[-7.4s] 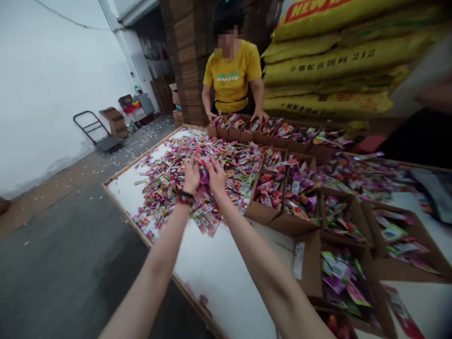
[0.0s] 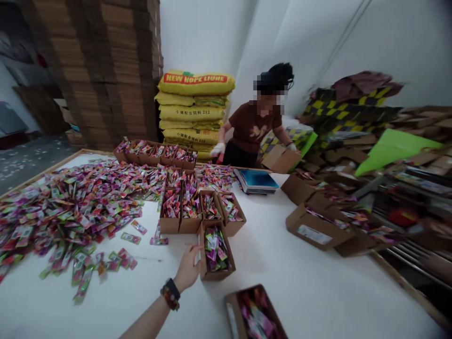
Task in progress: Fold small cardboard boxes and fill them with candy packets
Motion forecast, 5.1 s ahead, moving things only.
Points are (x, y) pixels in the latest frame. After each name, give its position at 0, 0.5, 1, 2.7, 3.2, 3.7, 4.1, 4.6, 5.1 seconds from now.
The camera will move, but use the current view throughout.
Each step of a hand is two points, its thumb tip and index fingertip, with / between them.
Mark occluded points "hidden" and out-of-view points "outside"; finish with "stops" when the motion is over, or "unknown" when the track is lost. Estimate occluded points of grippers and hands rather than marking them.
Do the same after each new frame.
open cardboard box of candy: (256, 315) (266, 285) (258, 263) (258, 263) (258, 263) (252, 253) (239, 223) (231, 203) (223, 184)
open cardboard box of candy: (215, 250) (213, 256) (209, 262) hidden (224, 240) (220, 210) (222, 206) (222, 206) (218, 207)
open cardboard box of candy: (232, 212) (232, 212) (229, 214) (224, 183) (224, 185) (224, 185) hidden hidden hidden
open cardboard box of candy: (210, 207) (210, 207) (210, 207) (208, 184) stops
left hand: (200, 262)/(203, 250) (209, 256)/(202, 241) (207, 259)/(202, 247) unknown

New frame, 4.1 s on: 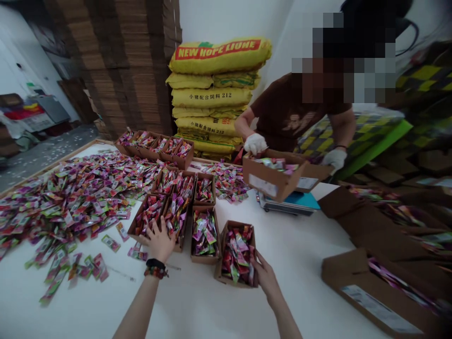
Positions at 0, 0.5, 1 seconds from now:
open cardboard box of candy: (237, 254) (230, 223) (223, 196)
left hand: (172, 230)/(161, 217) (168, 232)/(160, 218) (145, 222)/(137, 216)

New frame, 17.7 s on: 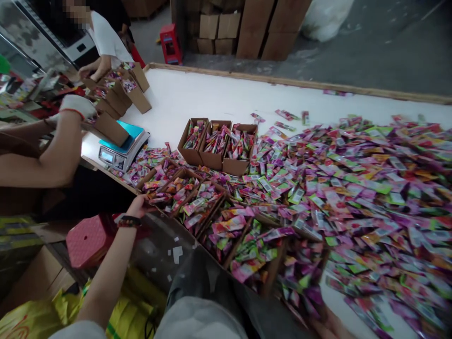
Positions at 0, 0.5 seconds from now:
row of candy-filled boxes: (226, 231) (210, 215)
right hand: (304, 311)/(302, 294) (288, 291)/(280, 270)

